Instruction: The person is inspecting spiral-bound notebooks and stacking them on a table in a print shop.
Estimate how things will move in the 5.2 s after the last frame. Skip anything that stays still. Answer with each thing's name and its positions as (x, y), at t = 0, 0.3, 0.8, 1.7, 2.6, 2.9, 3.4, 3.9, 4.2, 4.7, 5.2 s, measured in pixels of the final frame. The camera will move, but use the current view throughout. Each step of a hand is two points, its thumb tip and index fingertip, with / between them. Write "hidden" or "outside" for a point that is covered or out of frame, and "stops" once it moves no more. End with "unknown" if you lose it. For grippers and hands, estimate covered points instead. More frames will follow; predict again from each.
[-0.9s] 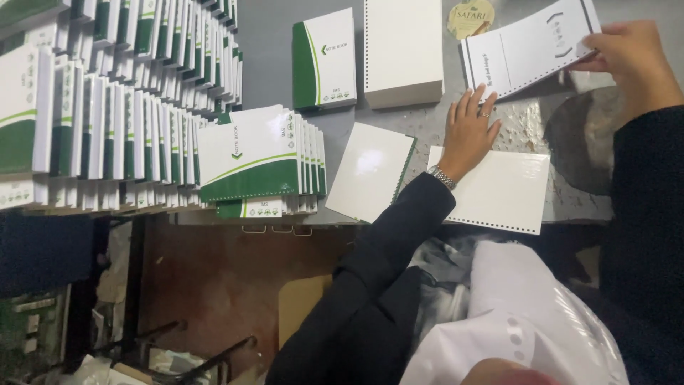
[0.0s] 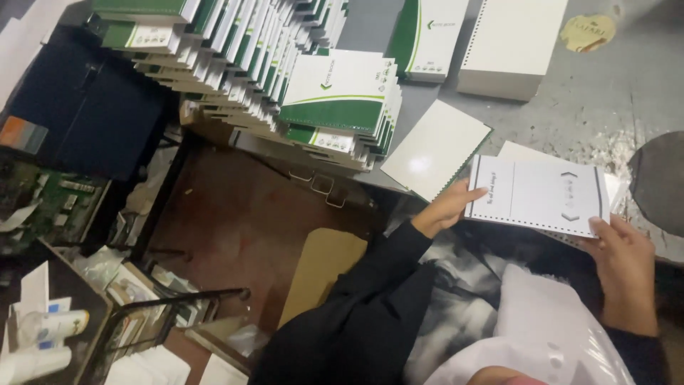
stack of white punched notebook pages with printed title sheet: (538, 196) (502, 179) (463, 171) (435, 156) (555, 183) (554, 198) (556, 196) (561, 183) (554, 194) (558, 185) (552, 185)
left hand: (488, 190)/(493, 185) (459, 182)/(462, 172) (412, 179)/(416, 161) (376, 171)/(370, 150) (489, 180)/(495, 162) (492, 180)/(501, 161) (491, 178)/(504, 165) (493, 175)/(500, 160) (490, 174)/(504, 164) (483, 175)/(488, 163) (491, 184)/(486, 167)
right hand: (593, 222)/(602, 216) (579, 221)/(589, 203) (594, 208)/(565, 199) (591, 178)/(576, 165) (599, 213)/(599, 206) (591, 207)/(601, 188) (593, 207)/(611, 184) (596, 210)/(603, 194) (590, 202)/(611, 181) (603, 207)/(603, 206) (599, 219)/(614, 206)

